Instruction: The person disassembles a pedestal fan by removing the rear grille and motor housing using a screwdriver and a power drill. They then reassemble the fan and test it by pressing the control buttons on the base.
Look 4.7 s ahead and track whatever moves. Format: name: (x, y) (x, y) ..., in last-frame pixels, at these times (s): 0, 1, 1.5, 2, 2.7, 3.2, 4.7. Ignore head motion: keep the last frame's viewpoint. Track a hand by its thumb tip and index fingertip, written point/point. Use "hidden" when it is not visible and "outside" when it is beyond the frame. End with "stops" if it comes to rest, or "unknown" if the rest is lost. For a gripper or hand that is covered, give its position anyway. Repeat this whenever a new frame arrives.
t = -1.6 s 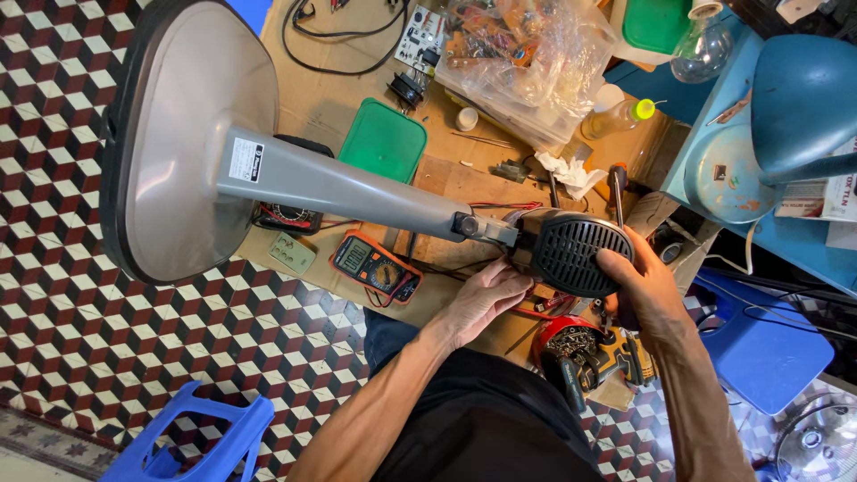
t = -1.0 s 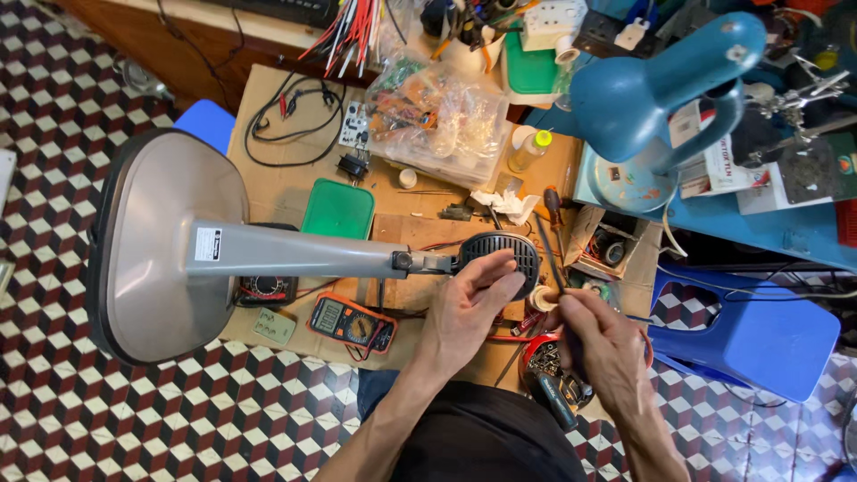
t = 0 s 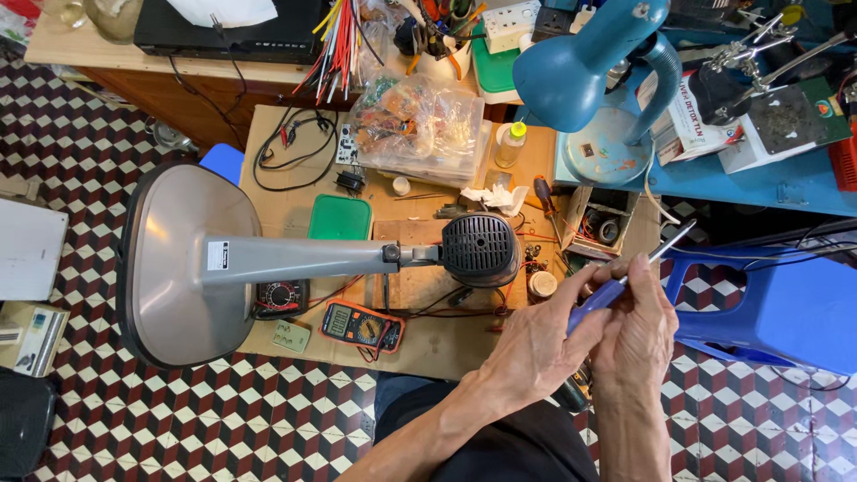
purple-handled screwdriver: (596, 303) (608, 296) (550, 304) (531, 283) (511, 285) (435, 288) (458, 180)
metal screwdriver shaft: (667, 244) (729, 317) (756, 348) (601, 287) (571, 287) (484, 290) hidden
left hand: (601, 321)/(590, 267) (619, 314)/(606, 297) (556, 311)/(559, 286) (554, 296)/(553, 272) (541, 306)/(544, 285) (462, 294)/(470, 252) (469, 235)/(477, 223)
right hand: (646, 265)/(622, 276) (652, 235)/(640, 237) (787, 239)/(750, 239) (595, 299)/(575, 276) (604, 302)/(584, 280) (507, 312)/(491, 271) (436, 186)/(452, 152)

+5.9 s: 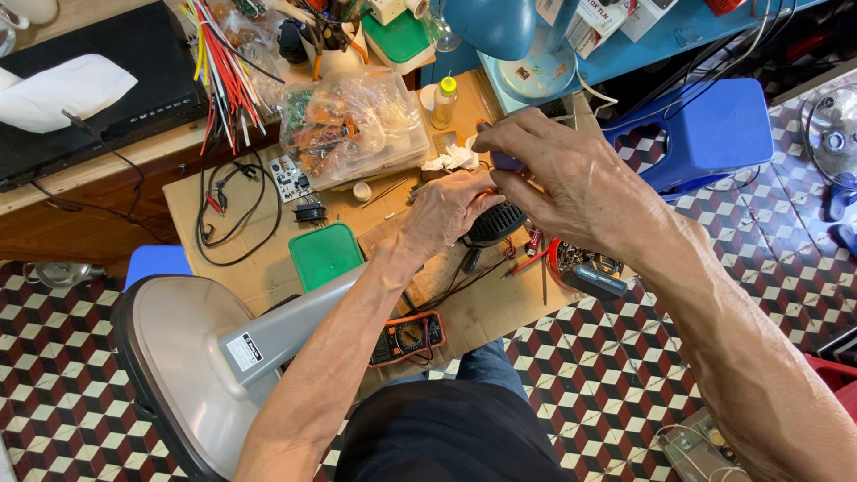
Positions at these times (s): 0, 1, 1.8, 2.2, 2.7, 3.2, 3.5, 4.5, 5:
gray pedestal fan: (308, 319) (314, 297) (307, 303) (313, 299) (315, 297) (308, 299) (306, 300) (311, 294) (311, 294)
purple-handled screwdriver: (506, 161) hidden hidden (497, 171) (510, 175) (520, 175) (531, 175) (518, 181) (533, 172)
metal screwdriver shaft: hidden hidden hidden (483, 178) (492, 180) (494, 180) (502, 179) stops
left hand: (500, 198)/(500, 182) (499, 190)/(495, 176) (490, 210)/(474, 163) (488, 236)/(466, 156) (484, 230)/(460, 153) (482, 230)/(456, 152) (482, 229)/(455, 151) (487, 192)/(477, 177) (489, 191)/(482, 178)
right hand: (497, 177)/(486, 136) (523, 160)/(533, 161) (526, 157)/(537, 170) (524, 162)/(539, 173) (544, 162)/(531, 154) (532, 181)/(527, 179) (524, 180)/(544, 179) (550, 190)/(527, 182) (535, 182)/(534, 157)

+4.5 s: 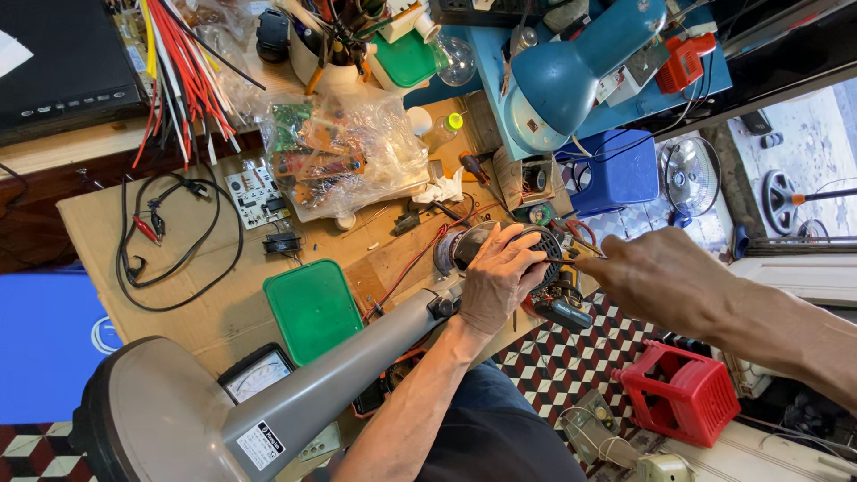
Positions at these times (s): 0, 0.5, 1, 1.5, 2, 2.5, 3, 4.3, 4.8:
gray pedestal fan: (341, 372) (342, 372) (340, 370) (346, 371) (342, 375) (338, 370) (339, 375) (392, 391) (330, 381)
purple-handled screwdriver: (578, 262) (598, 259) (593, 261) (579, 265) (591, 263) (569, 257) (575, 257) (490, 284) (516, 331)
metal screwdriver shaft: (558, 261) (567, 260) (567, 258) (562, 263) (565, 261) (553, 255) (558, 257) (481, 266) hidden
left hand: (547, 269)/(541, 255) (548, 269)/(545, 256) (550, 265)/(548, 251) (550, 268)/(549, 253) (549, 268)/(546, 253) (546, 267)/(544, 251) (545, 265)/(543, 247) (530, 307)/(513, 234) (384, 363)/(375, 354)
right hand: (617, 281)/(585, 264) (608, 273)/(594, 242) (588, 269)/(591, 257) (618, 282)/(587, 267) (586, 277)/(585, 263) (600, 265)/(610, 268) (578, 253)/(595, 258) (495, 287)/(494, 276) (509, 308)/(509, 240)

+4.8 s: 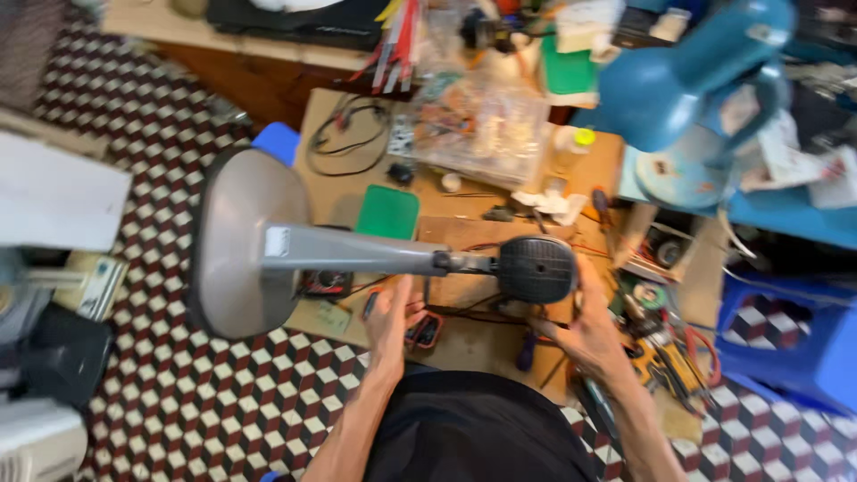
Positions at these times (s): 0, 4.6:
gray pedestal fan: (355, 252) (148, 96)
left hand: (403, 284)/(409, 287) (230, 112)/(161, 57)
right hand: (536, 324)/(573, 258) (16, 21)/outside

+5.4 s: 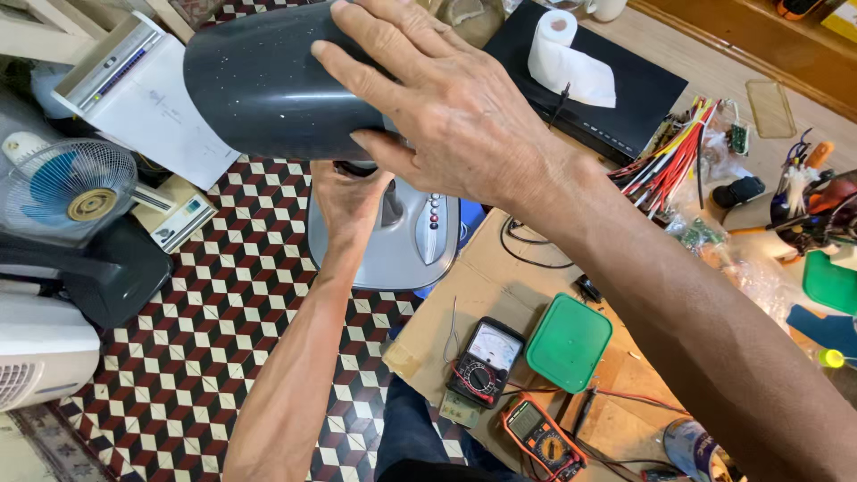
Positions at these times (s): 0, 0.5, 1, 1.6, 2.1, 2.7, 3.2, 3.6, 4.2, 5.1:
gray pedestal fan: (362, 181) (374, 146) (388, 147) (372, 135) (378, 157) (311, 145) (323, 135) (360, 156) (432, 185) (420, 170)
coiled white wire: hidden hidden hidden hidden hidden (477, 209) (473, 247) (541, 253) (551, 285) (551, 285)
left hand: (401, 153)/(359, 129) (405, 124)/(386, 107) (420, 135)/(396, 110) (395, 118)/(383, 103) (394, 128)/(374, 106) (322, 123)/(312, 124) (327, 103)/(317, 108) (366, 127)/(361, 124) (432, 170)/(430, 158) (450, 175)/(443, 175)
right hand: (376, 136)/(336, 53) (368, 85)/(354, 23) (378, 88)/(367, 27) (334, 72)/(321, 11) (467, 211)/(492, 186) (433, 239)/(452, 232) (436, 254)/(457, 249) (472, 247)/(505, 245) (379, 288)/(402, 286) (418, 22)/(442, 51)

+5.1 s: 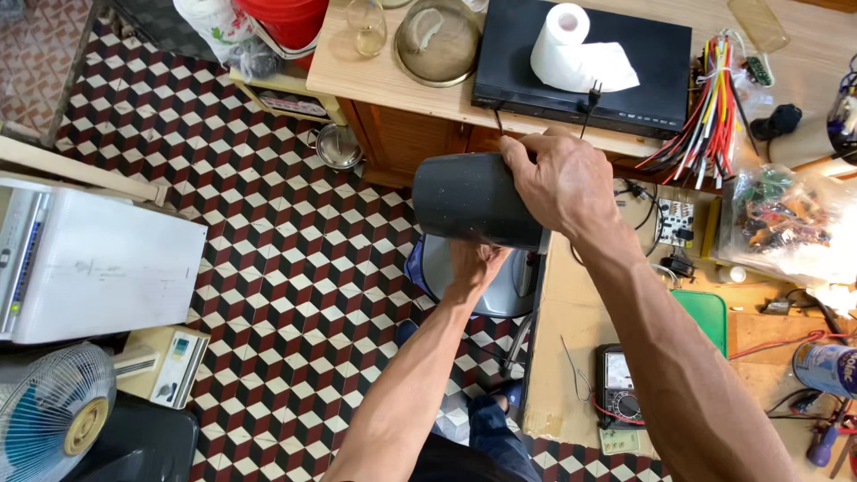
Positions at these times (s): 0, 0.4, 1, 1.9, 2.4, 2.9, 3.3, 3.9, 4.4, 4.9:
gray pedestal fan: (475, 241) (483, 245) (458, 218) (464, 222) stops
black power cord: (464, 337) (464, 337) (464, 337) (417, 289) (421, 409) (471, 471) outside outside (598, 365) (721, 296)
left hand: (513, 236)/(498, 234) (508, 234)/(496, 216) (360, 255)/(358, 246) (378, 269)/(377, 259) (383, 365)/(393, 368) (363, 278)/(362, 284) (378, 292)/(370, 293) outside outside outside
right hand: (503, 141)/(517, 149) (539, 156)/(545, 162) (555, 131)/(550, 139) (380, 336)/(389, 322) (399, 441)/(402, 410) outside outside outside outside outside

